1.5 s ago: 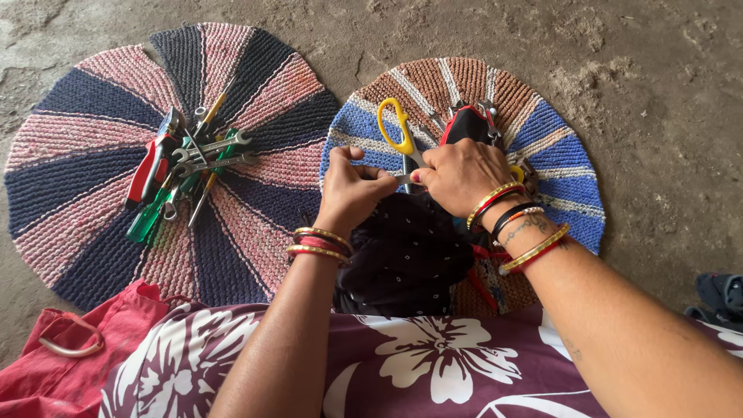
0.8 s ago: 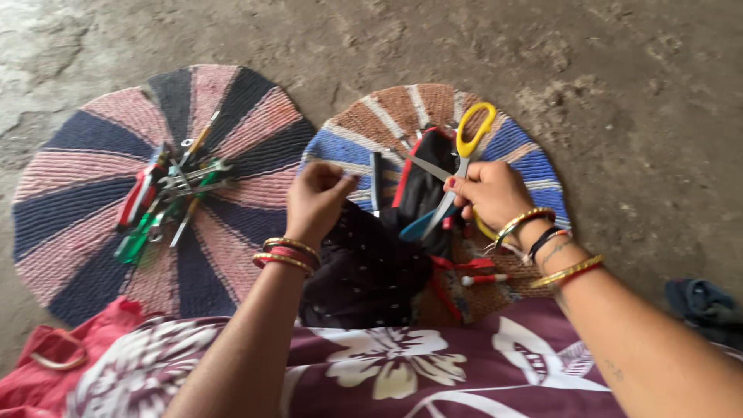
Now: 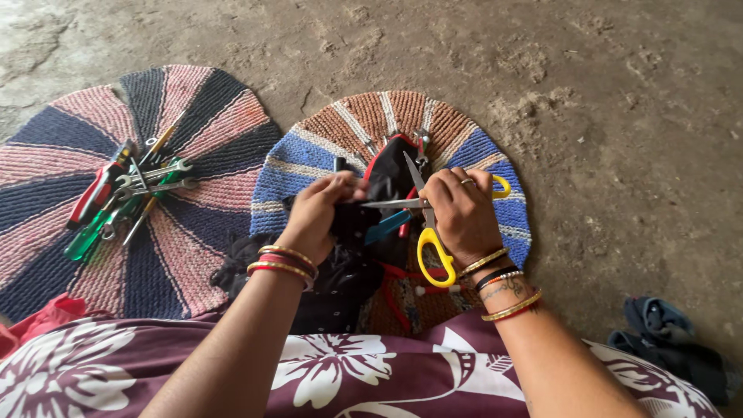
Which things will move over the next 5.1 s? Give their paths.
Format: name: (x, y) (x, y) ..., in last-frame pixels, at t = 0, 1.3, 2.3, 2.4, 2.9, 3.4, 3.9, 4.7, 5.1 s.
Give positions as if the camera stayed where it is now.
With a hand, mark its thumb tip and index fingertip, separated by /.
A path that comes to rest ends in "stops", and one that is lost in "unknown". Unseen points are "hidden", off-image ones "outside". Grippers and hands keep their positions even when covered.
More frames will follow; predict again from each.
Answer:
yellow-handled scissors: (426, 204) (424, 206) (417, 216) (419, 220) (413, 217) (377, 201) (291, 160) (172, 162) (171, 153)
black dotted cloth: (319, 273) (320, 279) (288, 270) (287, 269) (324, 282) stops
left hand: (343, 181)/(355, 179) (343, 221)/(342, 212) (385, 172)/(375, 179) (376, 175)/(372, 175) (345, 159)/(342, 162) (329, 159)/(325, 157) (217, 156)/(229, 151) (121, 180)/(120, 173) (152, 163)/(155, 151)
right hand: (421, 194)/(428, 193) (414, 218)/(422, 209) (413, 189)/(390, 220) (415, 192)/(391, 223) (412, 195)/(382, 219) (416, 200)/(384, 204) (345, 157)/(330, 159) (192, 156)/(198, 159) (241, 151)/(244, 153)

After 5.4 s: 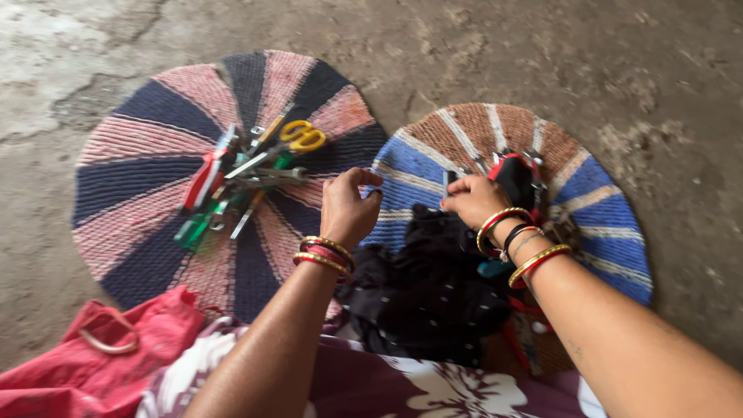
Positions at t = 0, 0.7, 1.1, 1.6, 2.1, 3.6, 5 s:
black dotted cloth: (424, 290) (412, 292) (416, 292) (425, 292) (425, 284) (425, 318) (444, 319)
small silver wrench: hidden (472, 174) (472, 174) (464, 178) (457, 182) (602, 237) (615, 232)
left hand: (375, 193)/(376, 180) (395, 198)/(368, 182) (405, 195)/(389, 182) (412, 183)/(411, 180) (407, 182)/(414, 180) (570, 198)/(544, 229) (606, 217)/(603, 204)
right hand: (441, 203)/(449, 190) (458, 212)/(460, 187) (482, 197)/(492, 202) (478, 192)/(481, 188) (463, 162)/(455, 179) (635, 225)/(618, 237) (619, 237)/(599, 234)

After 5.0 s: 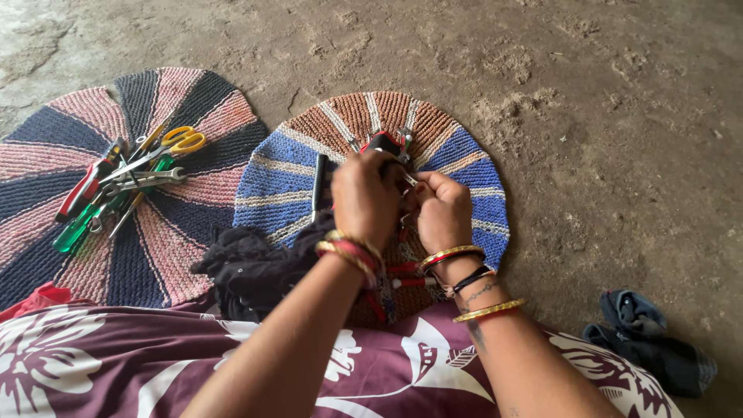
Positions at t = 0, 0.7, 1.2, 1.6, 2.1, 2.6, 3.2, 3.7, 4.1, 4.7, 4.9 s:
black dotted cloth: (273, 267) (294, 269) (280, 272) (279, 272) (268, 271) stops
small silver wrench: (411, 181) (394, 175) (390, 193) (392, 187) (404, 187) (416, 186) (399, 178) (396, 185) (433, 159) (408, 171) (400, 175)
left hand: (390, 167)/(390, 157) (366, 152)/(365, 149) (381, 164)/(372, 155) (381, 157)/(371, 147) (371, 157)/(386, 165) (415, 195)/(403, 198) (368, 161)/(364, 155) (363, 175)/(358, 173) (376, 172)/(358, 173) (396, 173)/(392, 161) (367, 143)/(368, 140)
right hand: (419, 185)/(404, 186) (413, 181)/(401, 170) (401, 198)/(391, 208) (402, 195)/(392, 198) (405, 213)/(389, 197) (425, 166)/(421, 167) (428, 170)/(430, 169) (428, 172)/(433, 167) (435, 167)/(427, 159) (410, 183)/(396, 177) (412, 183)/(402, 181)

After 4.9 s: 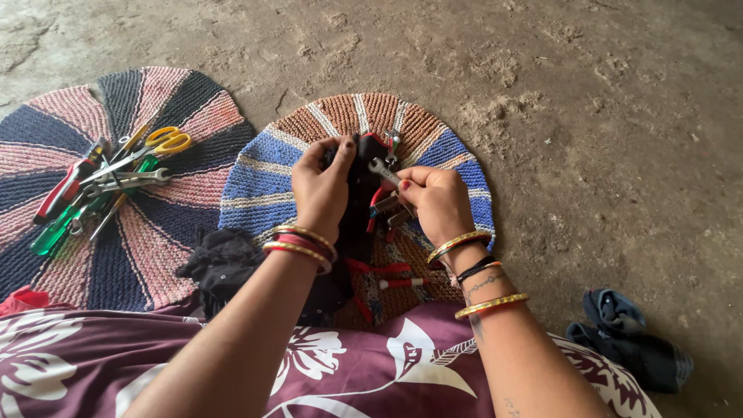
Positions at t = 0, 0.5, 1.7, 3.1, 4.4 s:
black dotted cloth: (258, 269) (258, 264) (338, 238) (282, 267) (278, 273)
small silver wrench: (389, 175) (378, 184) (401, 197) hidden (415, 168)
left hand: (356, 144)/(357, 140) (343, 139)/(348, 165) (333, 144)/(352, 155) (402, 185)/(390, 196) (397, 207)/(397, 194)
right hand: (401, 183)/(391, 181) (401, 183)/(392, 179) (421, 170)/(427, 174) (414, 165)/(413, 171) (412, 173)/(414, 172)

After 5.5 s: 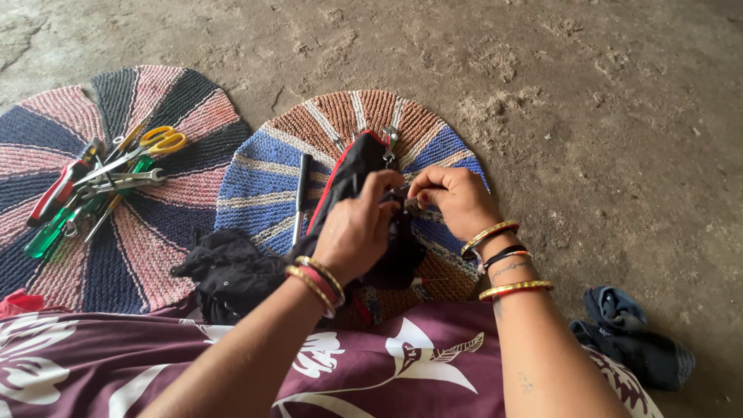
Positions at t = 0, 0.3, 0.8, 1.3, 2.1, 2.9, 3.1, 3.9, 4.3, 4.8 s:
black dotted cloth: (273, 273) (269, 271) (316, 264) (259, 270) (244, 269) (230, 257) (238, 260) (240, 263) (247, 274) (249, 255)
small silver wrench: (413, 203) (369, 177) (307, 181) (234, 185) (165, 149) (176, 162) stops
small silver wrench: (340, 144) (340, 144) (340, 144) (340, 144) (340, 144) hidden hidden hidden (300, 173) (346, 182)
left hand: (385, 206)/(388, 177) (340, 157)/(339, 142) (307, 179)/(309, 165) (232, 151)/(238, 154) (130, 164)/(115, 159) (219, 154)/(197, 116) (233, 161)/(213, 125) (237, 161)/(221, 129) (271, 157)/(271, 135) (368, 209)/(363, 207)
right hand: (417, 192)/(409, 193) (391, 181)/(387, 178) (371, 181)/(363, 182) (253, 182)/(251, 181) (179, 151)/(174, 156) (324, 157)/(336, 152) (347, 163)/(359, 147) (332, 169)/(337, 156) (311, 161)/(308, 158) (388, 199)/(387, 199)

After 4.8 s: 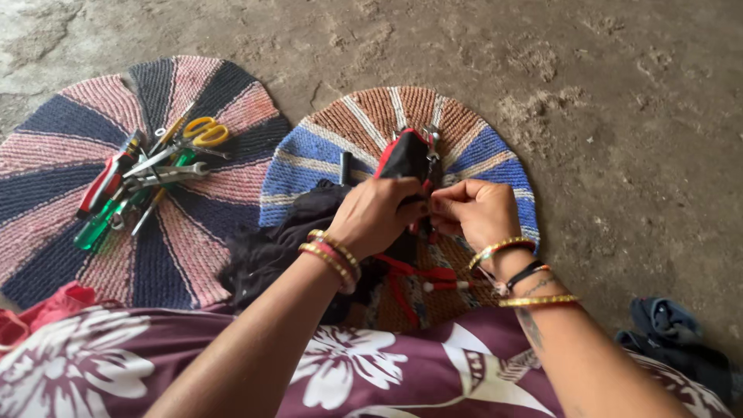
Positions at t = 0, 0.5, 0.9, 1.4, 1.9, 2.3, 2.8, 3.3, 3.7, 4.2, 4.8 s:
black dotted cloth: (296, 250) (306, 249) (299, 252) (299, 251) (296, 252) (296, 255) (297, 251) (299, 251) (312, 257) (313, 254) (298, 252)
small silver wrench: (393, 177) (449, 191) (441, 199) (438, 191) (441, 184) (442, 187) (453, 184) (464, 181) (457, 171) (458, 188) hidden
left hand: (423, 208)/(415, 205) (445, 197)/(434, 205) (430, 211)/(417, 218) (433, 194)/(420, 203) (439, 186)/(423, 197) (443, 195)/(428, 198) (447, 186)/(433, 193) (450, 191)/(435, 199) (440, 192)/(428, 201) (450, 220)/(435, 224) (418, 199)/(408, 188)
right hand: (438, 198)/(436, 197) (457, 176)/(454, 175) (453, 183)/(450, 178) (448, 176)/(447, 173) (451, 174)/(448, 171) (458, 174)/(455, 172) (456, 171)/(455, 171) (481, 168)/(478, 164) (469, 162)/(461, 162) (468, 170)/(455, 174) (421, 206)/(426, 199)

